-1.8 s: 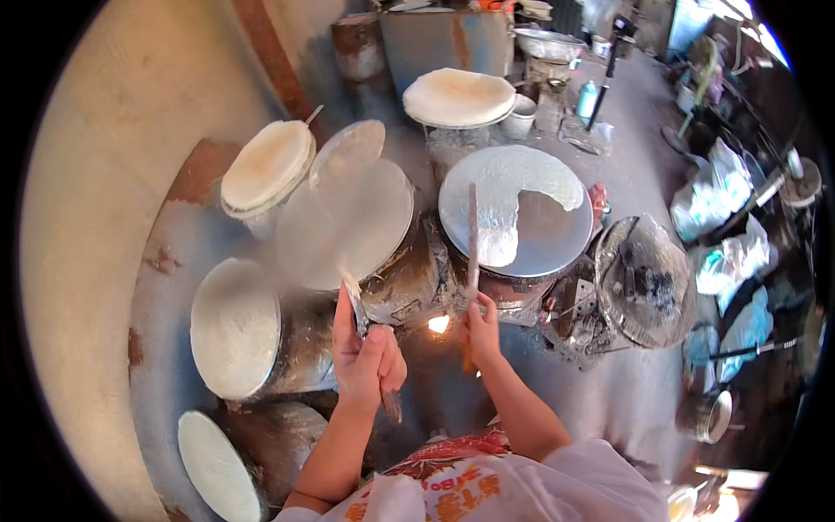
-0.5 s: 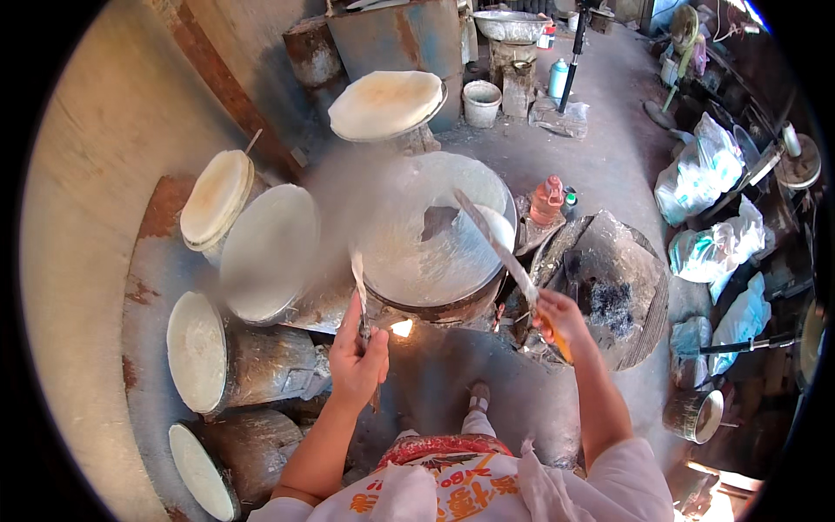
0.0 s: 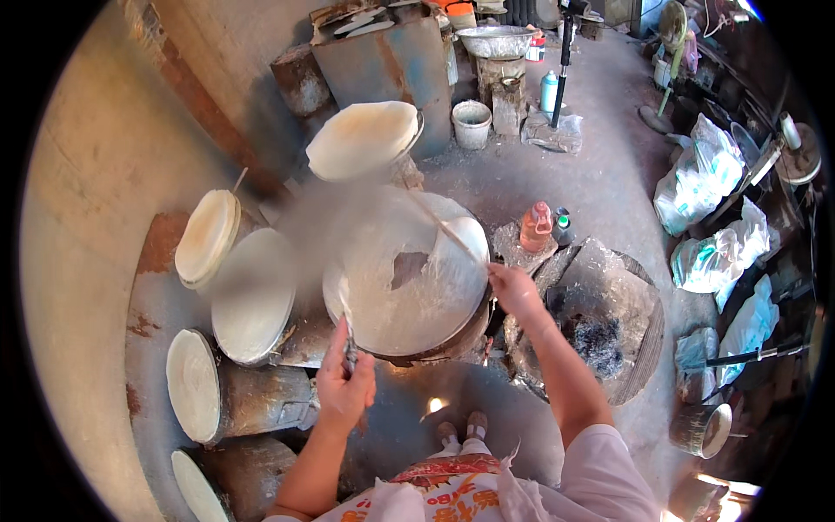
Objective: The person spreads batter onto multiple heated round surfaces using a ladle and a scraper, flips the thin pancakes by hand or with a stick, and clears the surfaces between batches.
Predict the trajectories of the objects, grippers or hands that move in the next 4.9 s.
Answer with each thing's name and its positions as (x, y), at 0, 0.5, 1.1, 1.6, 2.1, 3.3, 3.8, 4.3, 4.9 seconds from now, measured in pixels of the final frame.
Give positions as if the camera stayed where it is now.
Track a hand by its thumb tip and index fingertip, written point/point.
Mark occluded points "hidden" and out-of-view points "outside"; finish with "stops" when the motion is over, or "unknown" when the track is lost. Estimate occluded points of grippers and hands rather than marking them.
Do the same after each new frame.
metal ladle: (346, 307) (346, 264) (338, 312) (375, 317) (280, 510) hidden hidden hidden hidden
long flat wooden scraper: (467, 251) (484, 290) (445, 292) (404, 326) (398, 454) (179, 395) (169, 347) (141, 270) (217, 180)
thin round pancake: (193, 385) (193, 385) (193, 385) (193, 385) (193, 385) (193, 385) (214, 393) (155, 378) (192, 242)
left hand: (363, 361)/(337, 322) (357, 306)/(341, 269) (329, 316)/(326, 314) (373, 333)/(373, 357) outside outside (183, 413)/(183, 415) (130, 410)/(134, 414) (182, 285)/(182, 283)
right hand: (492, 286)/(486, 275) (497, 330)/(491, 312) (492, 317)/(485, 306) (453, 345)/(446, 331) (459, 416)/(451, 415) (212, 407)/(214, 399) (193, 342)/(193, 336) (163, 315)/(165, 305) (222, 211)/(225, 209)

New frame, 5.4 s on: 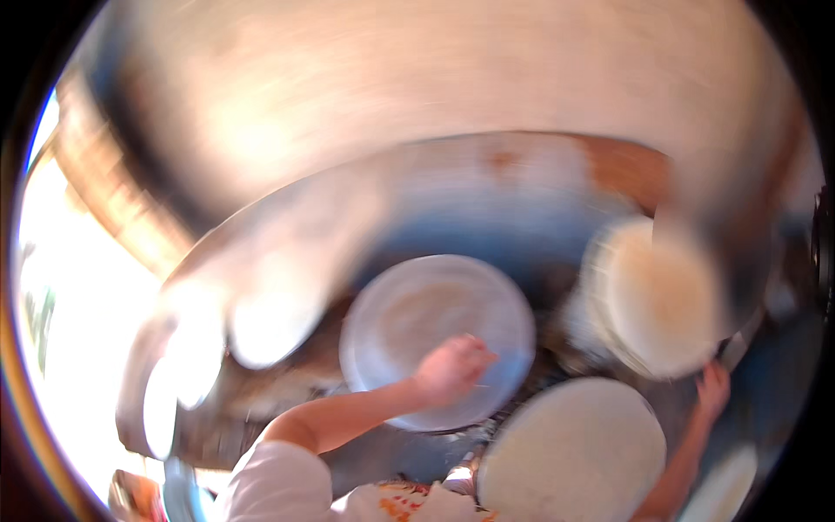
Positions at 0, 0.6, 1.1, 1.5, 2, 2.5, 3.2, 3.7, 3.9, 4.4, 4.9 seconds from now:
metal ladle: hidden (175, 481) (200, 500) (223, 520) (213, 511) hidden (119, 495) (183, 516) (340, 463) (450, 370) (444, 298)
long flat wooden scraper: (735, 350) (284, 381) (207, 414) (206, 497) (226, 511) (139, 506) (178, 490) (339, 479) (484, 454) (485, 401) (500, 371)
left hand: (480, 372)/(491, 364) (232, 435)/(223, 421) (195, 479)/(204, 484) outside (229, 508)/(228, 508) unknown
right hand: (711, 365)/(710, 361) (321, 417)/(319, 401) (238, 436)/(233, 422) (212, 495)/(217, 496) (233, 516)/(234, 513) (142, 508)/(140, 507) (201, 517)/(197, 509) outside/(347, 521) (444, 499)/(466, 486) (435, 446)/(454, 436) (461, 425)/(476, 410)

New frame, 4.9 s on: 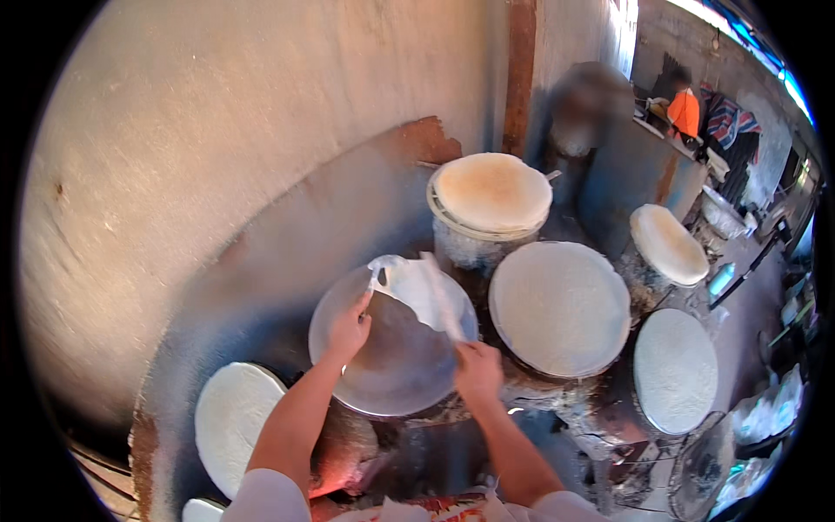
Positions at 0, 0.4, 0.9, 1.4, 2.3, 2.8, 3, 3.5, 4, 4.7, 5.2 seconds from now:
metal ladle: (368, 295) (328, 317) (322, 348) (356, 370) (424, 399) (372, 379) (367, 383) (305, 459) outside (360, 454) (420, 363)
long flat wooden scraper: (446, 307) (440, 322) (400, 300) (389, 311) (374, 353) (389, 325) (421, 342) (360, 412) (428, 397) (406, 426) (459, 343)
left hand: (367, 308)/(367, 283) (327, 348)/(327, 321) (333, 367)/(318, 347) (368, 392)/(342, 378) (452, 452)/(425, 431) (383, 427)/(354, 413) (352, 428)/(337, 406) (283, 442)/(279, 424) (302, 515)/(277, 480) (366, 453)/(337, 416) (409, 382)/(379, 353)
right hand: (465, 365)/(461, 344) (449, 380)/(442, 363) (435, 351)/(423, 336) (436, 326)/(420, 320) (429, 336)/(418, 339) (437, 314)/(421, 312) (477, 323)/(460, 324) (385, 429)/(379, 416) (427, 418)/(428, 405) (452, 457)/(441, 447) (489, 372)/(484, 360)

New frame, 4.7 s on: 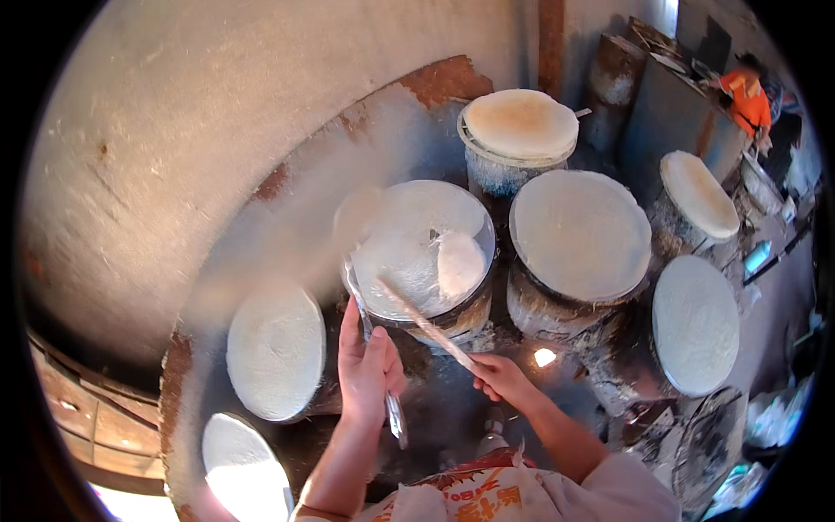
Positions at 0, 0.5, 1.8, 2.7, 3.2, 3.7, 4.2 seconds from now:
metal ladle: (360, 300) (434, 232) (456, 265) (537, 279) (569, 271) hidden outside
long flat wooden scraper: (433, 331) (495, 256) (463, 274) (608, 242) (585, 285) (427, 503) (310, 407)
left hand: (378, 328)/(359, 292) (432, 268)/(408, 242) (451, 270)/(455, 283) (467, 273)/(474, 301) (486, 313)/(499, 352) unknown
right hand: (473, 370)/(465, 359) (521, 289)/(518, 277) (484, 314)/(480, 305) (640, 294)/(636, 275) (637, 305)/(632, 295) (501, 486)/(483, 479) (365, 407)/(351, 398)

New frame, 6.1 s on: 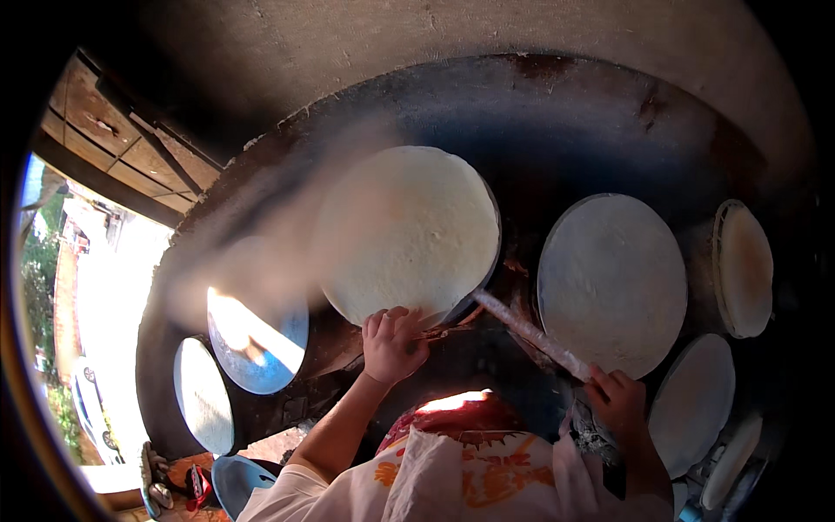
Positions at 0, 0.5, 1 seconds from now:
long flat wooden scraper: (541, 342) (571, 234) (602, 41)
thin round pancake: (407, 236) (414, 191) (506, 81)
left hand: (417, 331)/(420, 310) (382, 249)/(376, 245) (379, 1)/outside
right hand: (589, 388)/(595, 369) (611, 324)/(614, 305) (567, 157)/(583, 104)

